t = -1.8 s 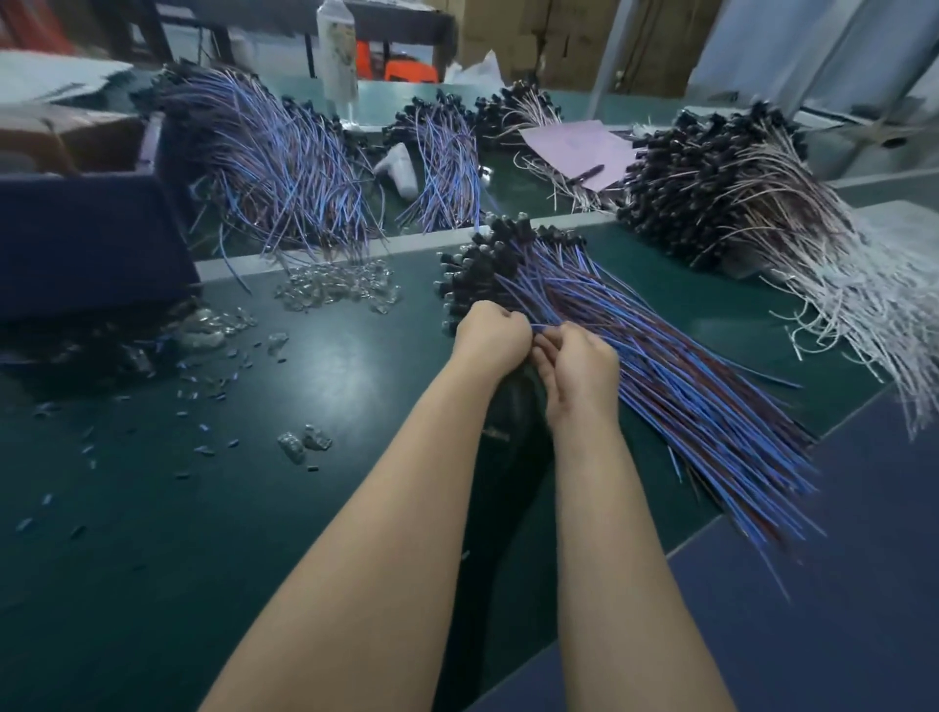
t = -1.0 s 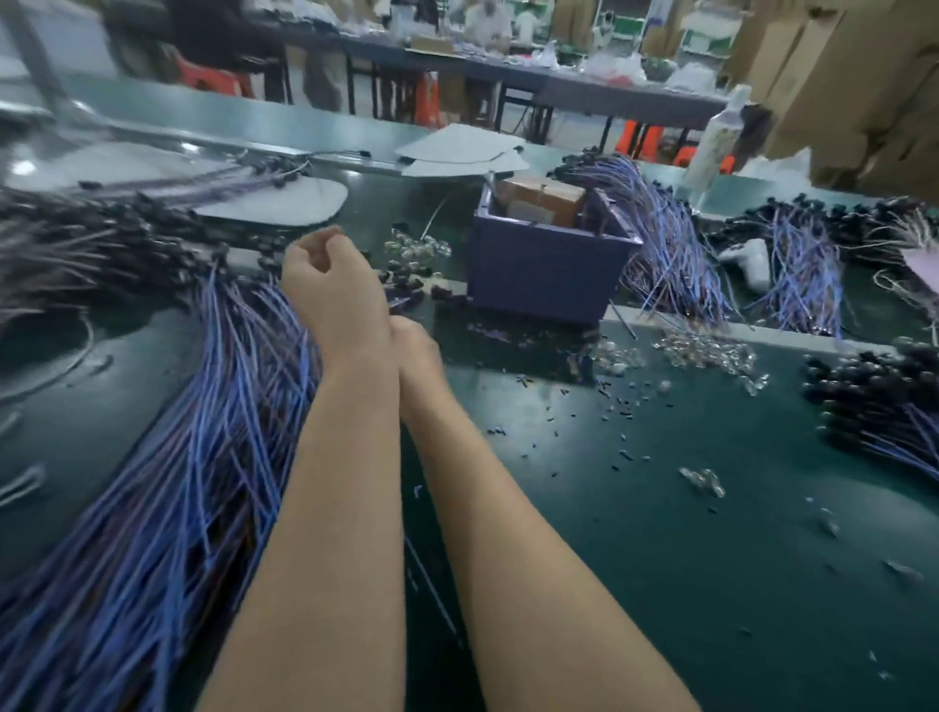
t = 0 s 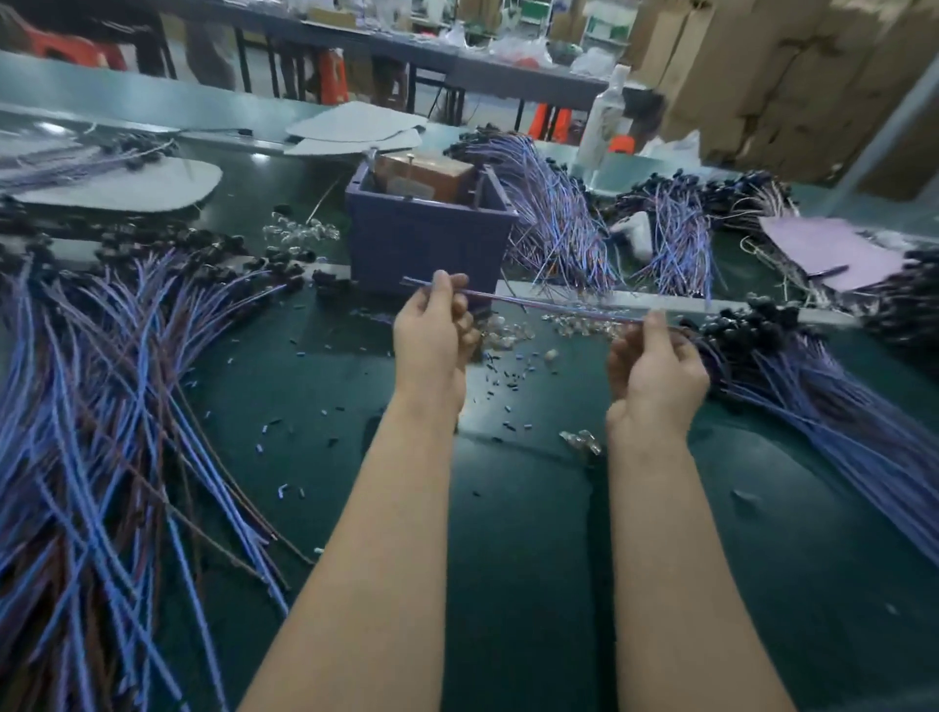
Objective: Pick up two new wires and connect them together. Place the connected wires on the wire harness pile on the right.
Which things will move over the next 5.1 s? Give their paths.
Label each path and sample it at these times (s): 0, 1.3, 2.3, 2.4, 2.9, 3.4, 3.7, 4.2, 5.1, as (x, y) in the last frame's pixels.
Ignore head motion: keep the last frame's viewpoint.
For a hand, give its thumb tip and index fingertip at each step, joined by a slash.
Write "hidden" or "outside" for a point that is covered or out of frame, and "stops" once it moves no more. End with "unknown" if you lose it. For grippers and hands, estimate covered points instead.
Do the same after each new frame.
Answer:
blue and brown wire pair with black bulb socket: (572, 307) (556, 349) (510, 360) (503, 368) (484, 362) (479, 356) (479, 355) (479, 347) (927, 377)
left hand: (446, 275)/(470, 281) (460, 292)/(475, 302) (451, 298)/(474, 312) (441, 293)/(466, 307) (454, 295)/(440, 265) (449, 291)/(438, 261) (450, 291)/(441, 261) (456, 291)/(462, 282) (836, 339)/(838, 355)
right hand: (652, 306)/(645, 325) (490, 307)/(471, 335) (542, 318)/(536, 307) (536, 319)/(534, 297) (502, 322)/(494, 295) (493, 330)/(482, 309) (493, 330)/(480, 310) (491, 333)/(474, 310) outside/(928, 361)

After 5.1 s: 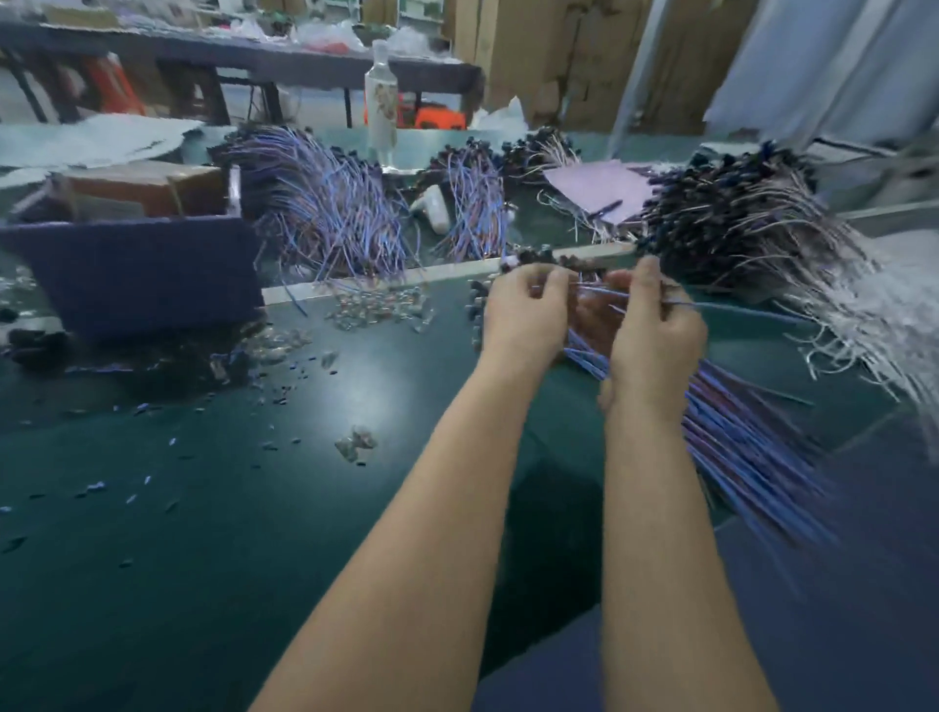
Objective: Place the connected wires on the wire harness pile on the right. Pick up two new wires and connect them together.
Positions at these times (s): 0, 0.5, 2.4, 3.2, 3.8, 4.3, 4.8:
blue and brown wire pair with black bulb socket: (619, 295) (603, 361) hidden hidden hidden hidden hidden
blue and brown wire pair with black bulb socket: hidden hidden (8, 673) (282, 311) (311, 319) (328, 332) (333, 321)
left hand: (553, 278)/(565, 291) (591, 333)/(575, 335) outside (177, 325)/(175, 312) (224, 339)/(242, 341) (204, 329)/(222, 324) (140, 325)/(189, 321)
right hand: (646, 258)/(607, 283) (620, 358)/(611, 355) outside (407, 300)/(396, 305) (271, 319)/(256, 331) (294, 316)/(274, 336) (279, 317)/(264, 332)

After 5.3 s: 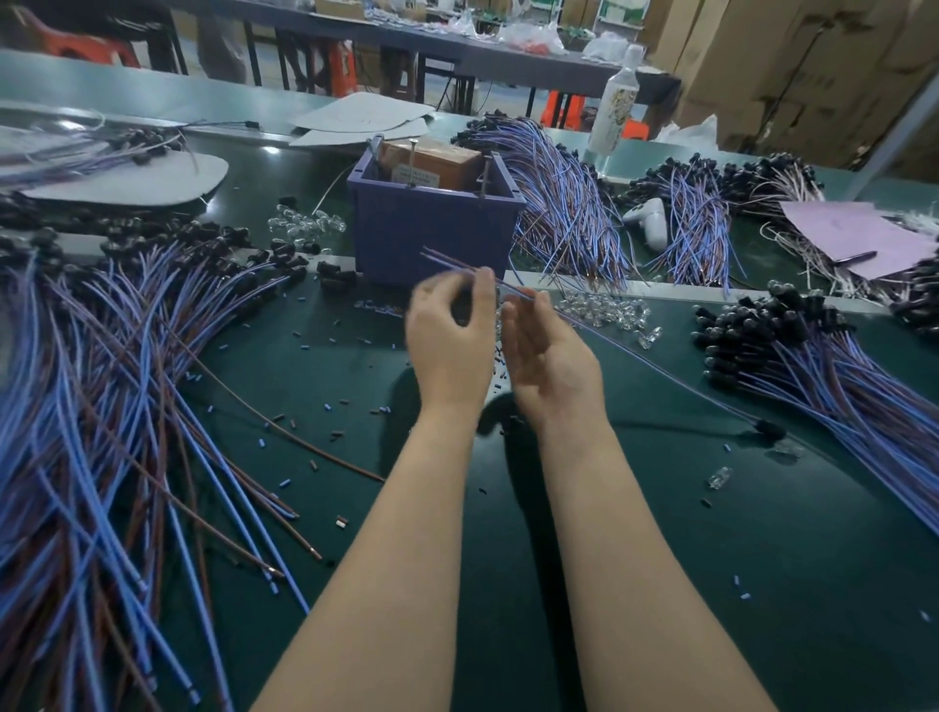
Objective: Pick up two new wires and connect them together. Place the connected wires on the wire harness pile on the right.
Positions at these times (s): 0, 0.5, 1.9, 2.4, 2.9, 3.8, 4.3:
blue and brown wire pair with black bulb socket: (594, 332) (517, 326) (489, 349) (489, 340) (765, 218) (854, 419) hidden
left hand: (479, 272)/(481, 279) (452, 285)/(461, 290) (449, 283)/(451, 266) (459, 277)/(468, 273) (741, 138)/(715, 143) (836, 384)/(832, 385) (540, 229)/(557, 218)
right hand: (527, 294)/(513, 294) (504, 310)/(497, 304) (503, 313)/(499, 286) (502, 315)/(492, 286) (727, 219)/(706, 244) (882, 421)/(865, 409) (596, 284)/(587, 269)

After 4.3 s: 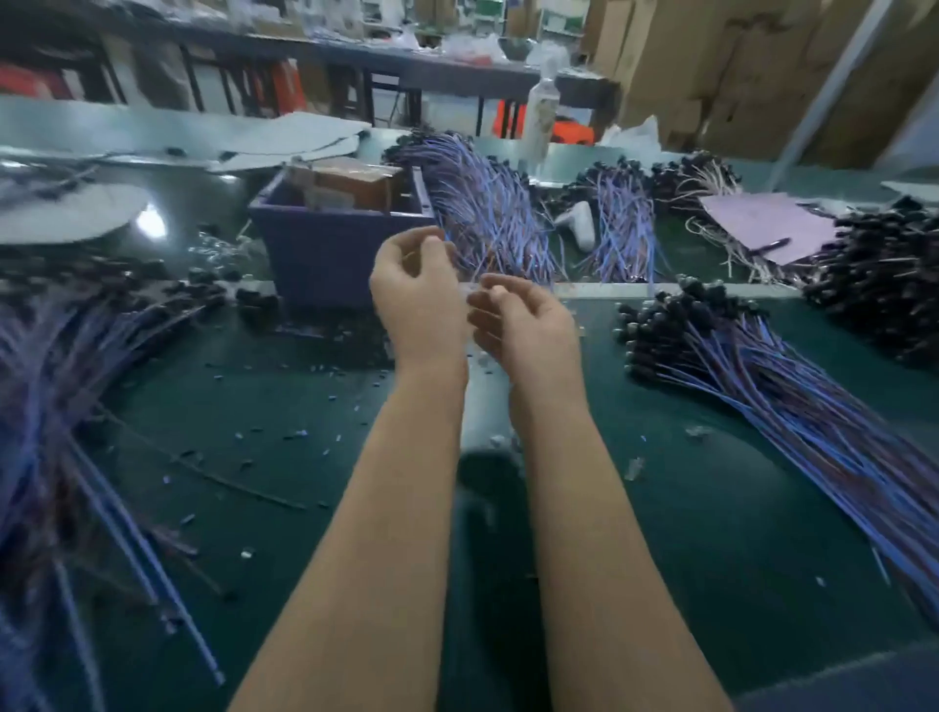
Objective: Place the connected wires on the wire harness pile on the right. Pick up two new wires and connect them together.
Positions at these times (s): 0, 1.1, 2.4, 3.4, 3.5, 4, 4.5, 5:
blue and brown wire pair with black bulb socket: hidden (332, 261) (478, 319) (407, 333) (398, 337) (407, 361) (390, 377) (392, 368)
left hand: (429, 248)/(441, 237) (279, 245)/(302, 268) (382, 325)/(393, 338) (311, 306)/(329, 309) (304, 302)/(321, 304) (378, 310)/(397, 318) (349, 308)/(372, 312) (355, 308)/(378, 312)
right hand: (493, 296)/(478, 283) (367, 228)/(363, 230) (492, 311)/(479, 316) (420, 295)/(398, 315) (402, 312)/(391, 310) (428, 330)/(414, 334) (411, 337)/(404, 338) (404, 336)/(394, 335)

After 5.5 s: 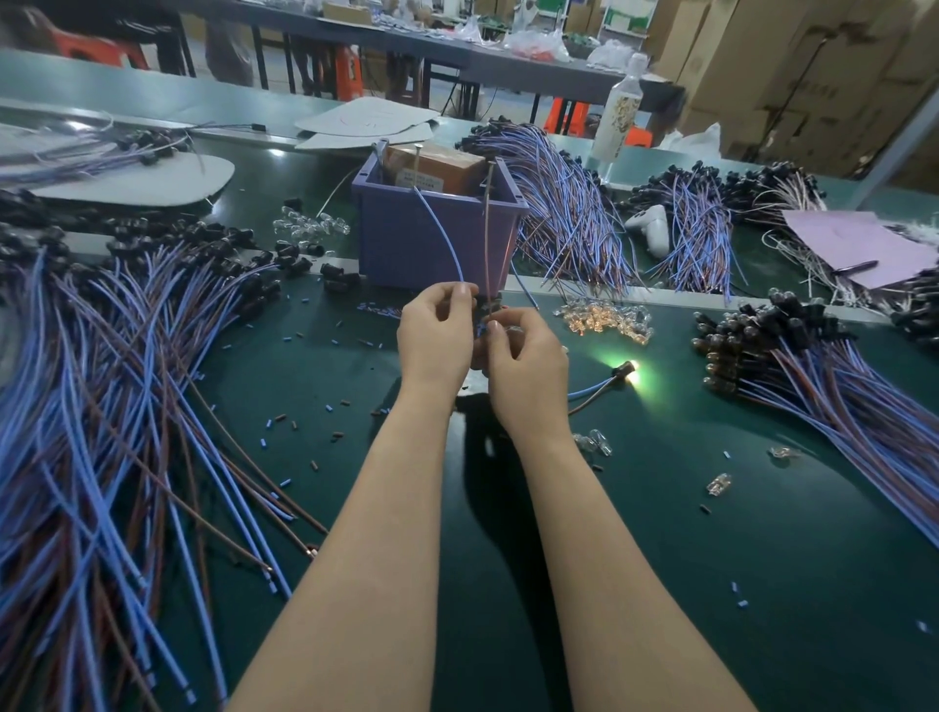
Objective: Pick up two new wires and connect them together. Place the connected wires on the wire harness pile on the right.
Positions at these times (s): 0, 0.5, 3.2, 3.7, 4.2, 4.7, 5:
blue and brown wire pair with black bulb socket: (483, 352) (740, 243) hidden hidden hidden hidden hidden
blue and brown wire pair with black bulb socket: hidden hidden hidden hidden (535, 307) (580, 312) (598, 321)
left hand: (458, 285)/(479, 291) (615, 217)/(598, 267) unknown
right hand: (491, 324)/(482, 321) (710, 230)/(676, 252) unknown

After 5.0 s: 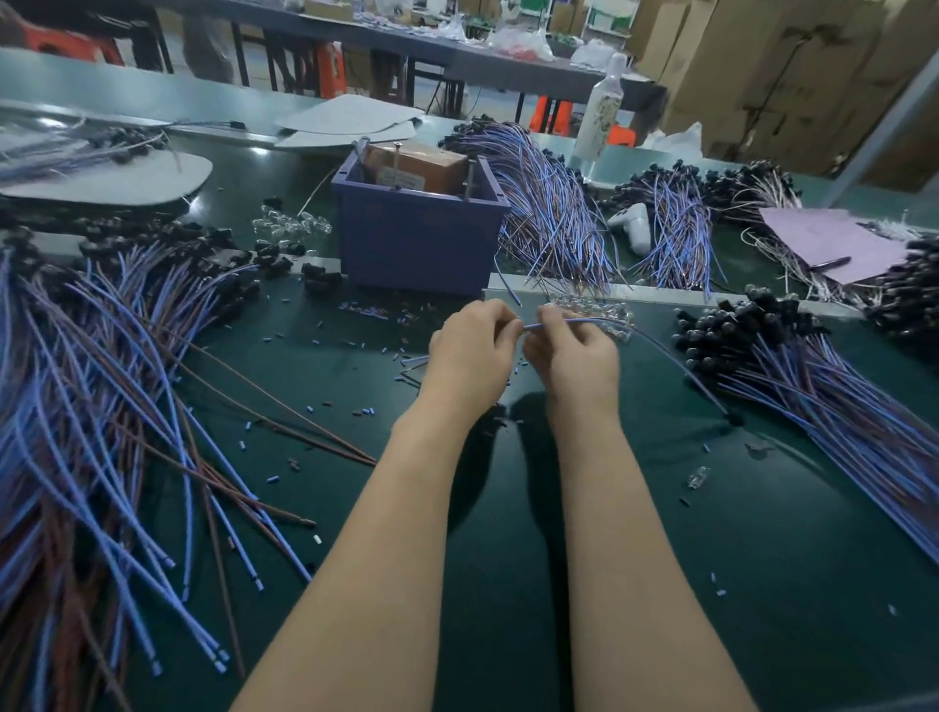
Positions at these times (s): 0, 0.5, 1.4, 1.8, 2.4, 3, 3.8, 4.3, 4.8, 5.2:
blue and brown wire pair with black bulb socket: (580, 320) (621, 315) (652, 382) (529, 338) (488, 359) (458, 366) (454, 364) (456, 365) (563, 273) (858, 327)
left hand: (516, 318)/(516, 330) (497, 321)/(504, 331) (527, 310)/(526, 320) (394, 291)/(418, 292) (466, 297)/(474, 306) (421, 285)/(436, 287) (425, 286)/(440, 284) (430, 283)/(443, 282) (554, 185)/(577, 186) (780, 296)/(723, 346)
right hand: (547, 306)/(541, 314) (554, 304)/(551, 312) (533, 307)/(530, 311) (494, 291)/(485, 289) (507, 317)/(493, 320) (479, 327)/(477, 290) (466, 330)/(462, 295) (466, 325)/(460, 294) (538, 285)/(525, 307) (920, 294)/(855, 311)

